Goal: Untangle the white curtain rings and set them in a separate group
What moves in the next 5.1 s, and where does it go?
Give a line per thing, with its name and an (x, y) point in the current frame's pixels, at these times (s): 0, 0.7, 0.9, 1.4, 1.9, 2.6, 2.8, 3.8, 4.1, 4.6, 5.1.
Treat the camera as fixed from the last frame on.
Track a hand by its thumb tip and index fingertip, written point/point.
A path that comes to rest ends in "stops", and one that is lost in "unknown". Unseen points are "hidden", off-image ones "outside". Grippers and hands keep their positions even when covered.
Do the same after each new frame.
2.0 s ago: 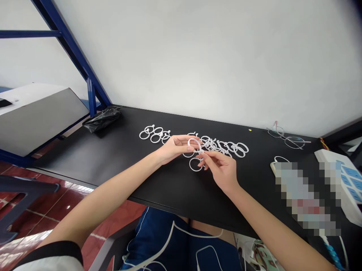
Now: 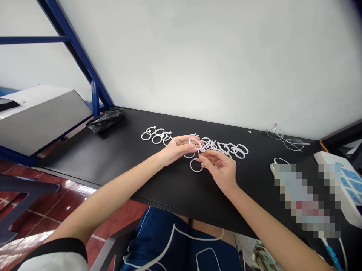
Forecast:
white curtain ring: (195, 145) (194, 137) (180, 128) (169, 131) stops
left hand: (194, 146)/(199, 138) (192, 134)/(199, 137) (186, 132)/(189, 127) (173, 126)/(176, 125) (171, 125)/(175, 124) (183, 145)/(189, 137) (180, 153)/(193, 149) (185, 151)/(190, 152) (185, 151)/(190, 151) (186, 151)/(192, 151) (187, 149)/(192, 149)
right hand: (200, 159)/(202, 153) (203, 155)/(202, 154) (205, 154)/(202, 154) (208, 153)/(203, 154) stops

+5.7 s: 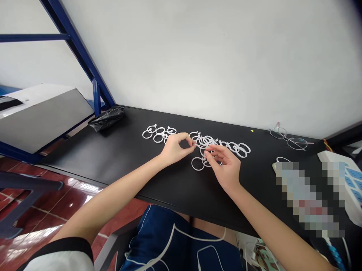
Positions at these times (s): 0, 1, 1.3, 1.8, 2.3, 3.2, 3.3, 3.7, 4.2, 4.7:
white curtain ring: (200, 143) (204, 152) (201, 154) (197, 148) (197, 153) (196, 155) (196, 155) (196, 154) (197, 153) (199, 151)
left hand: (195, 146)/(191, 147) (203, 163)/(205, 147) (203, 164)/(206, 149) (201, 159)/(199, 147) (200, 164)/(200, 152) (199, 165)/(201, 156) (199, 165)/(201, 156) (200, 164)/(202, 155) (201, 165)/(201, 154) (203, 158)/(205, 151)
right hand: (206, 153)/(208, 147) (204, 155)/(206, 154) (207, 153)/(209, 152) (210, 153)/(206, 157) (210, 156)/(207, 166) (209, 160)/(207, 171) (210, 160)/(208, 170) (210, 158)/(207, 168) (210, 157)/(207, 167) (212, 156)/(208, 166)

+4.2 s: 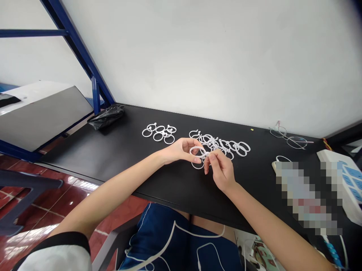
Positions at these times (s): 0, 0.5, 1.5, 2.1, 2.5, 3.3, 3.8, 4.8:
white curtain ring: (197, 151) (199, 149) (165, 127) (161, 130) stops
left hand: (201, 164)/(201, 152) (203, 157)/(205, 149) (169, 128)/(181, 127) (167, 129)/(179, 127) (168, 129)/(179, 127) (191, 147)/(196, 141) (194, 148)/(199, 138) (195, 148)/(200, 141)
right hand: (210, 155)/(207, 165) (212, 154)/(208, 164) (210, 155)/(205, 159) stops

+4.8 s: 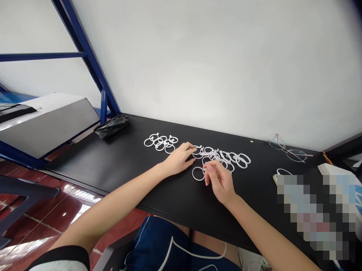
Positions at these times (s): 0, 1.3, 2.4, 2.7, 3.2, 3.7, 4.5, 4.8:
white curtain ring: (197, 151) (200, 148) (197, 148) (193, 155) (193, 153) (196, 156) (195, 158) (194, 159)
white curtain ring: hidden (201, 149) (198, 148) (194, 159) (188, 166) stops
white curtain ring: hidden (202, 147) (199, 145) (195, 150) stops
white curtain ring: hidden (203, 151) (214, 155) (209, 156) (208, 162) hidden hidden hidden
left hand: (195, 159)/(200, 152) (199, 150)/(202, 155) (199, 155)/(195, 154) (199, 158)/(193, 157) (199, 151)/(192, 156) (198, 148)/(197, 157) (201, 156)/(202, 156) (199, 154)/(198, 159)
right hand: (208, 166)/(203, 170) (203, 163)/(205, 152) (208, 160)/(211, 163) (209, 159)/(208, 161) (206, 160)/(205, 158) (203, 163)/(205, 157) (203, 164)/(203, 165) (204, 167)/(204, 170)

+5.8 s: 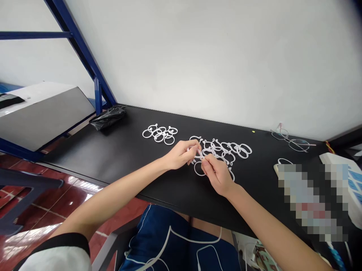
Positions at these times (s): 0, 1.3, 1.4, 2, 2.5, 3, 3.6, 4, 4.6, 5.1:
white curtain ring: (194, 151) (184, 135) (181, 134) (180, 135) (178, 136) (178, 136) (178, 136) (178, 136) (178, 136) hidden
white curtain ring: (189, 156) (189, 156) (189, 156) (189, 156) (189, 156) (189, 156) (192, 152) (196, 154) (201, 148) (202, 148)
left hand: (199, 147)/(199, 155) (192, 137)/(182, 137) (189, 136)/(178, 139) (184, 139)/(178, 139) (183, 140)/(176, 140) (189, 153)/(190, 152) (192, 148)/(191, 150) (198, 149)/(195, 151) (202, 154)/(202, 148) (201, 151)/(202, 150)
right hand: (204, 161)/(206, 170) (210, 155)/(210, 162) (210, 154)/(210, 162) (210, 155)/(211, 163) (210, 155)/(210, 162) (211, 155)/(211, 162) (204, 157)/(204, 157) (204, 156)/(203, 154) (210, 150)/(209, 151) (213, 149)/(211, 157)

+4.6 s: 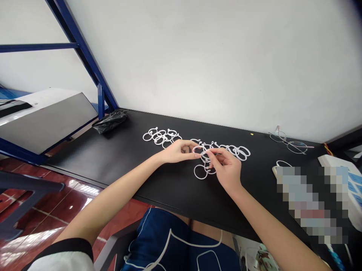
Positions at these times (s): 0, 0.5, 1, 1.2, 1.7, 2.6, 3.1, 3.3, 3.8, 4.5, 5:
white curtain ring: (199, 151) (199, 150) (196, 151) (196, 151) (196, 150) (196, 150) (196, 151) (195, 151) (196, 151) (196, 152) (202, 159)
left hand: (200, 156)/(201, 151) (199, 154)/(200, 152) (199, 157)/(200, 154) (199, 156)/(200, 153) (199, 157)/(200, 152) (198, 157)/(201, 152) (199, 157)/(200, 152) (199, 157)/(201, 153) (199, 158)/(201, 154) (199, 159)/(201, 154) (203, 169)/(202, 165)
right hand: (208, 153)/(208, 154) (210, 152)/(209, 159) (209, 155)/(208, 163) stops

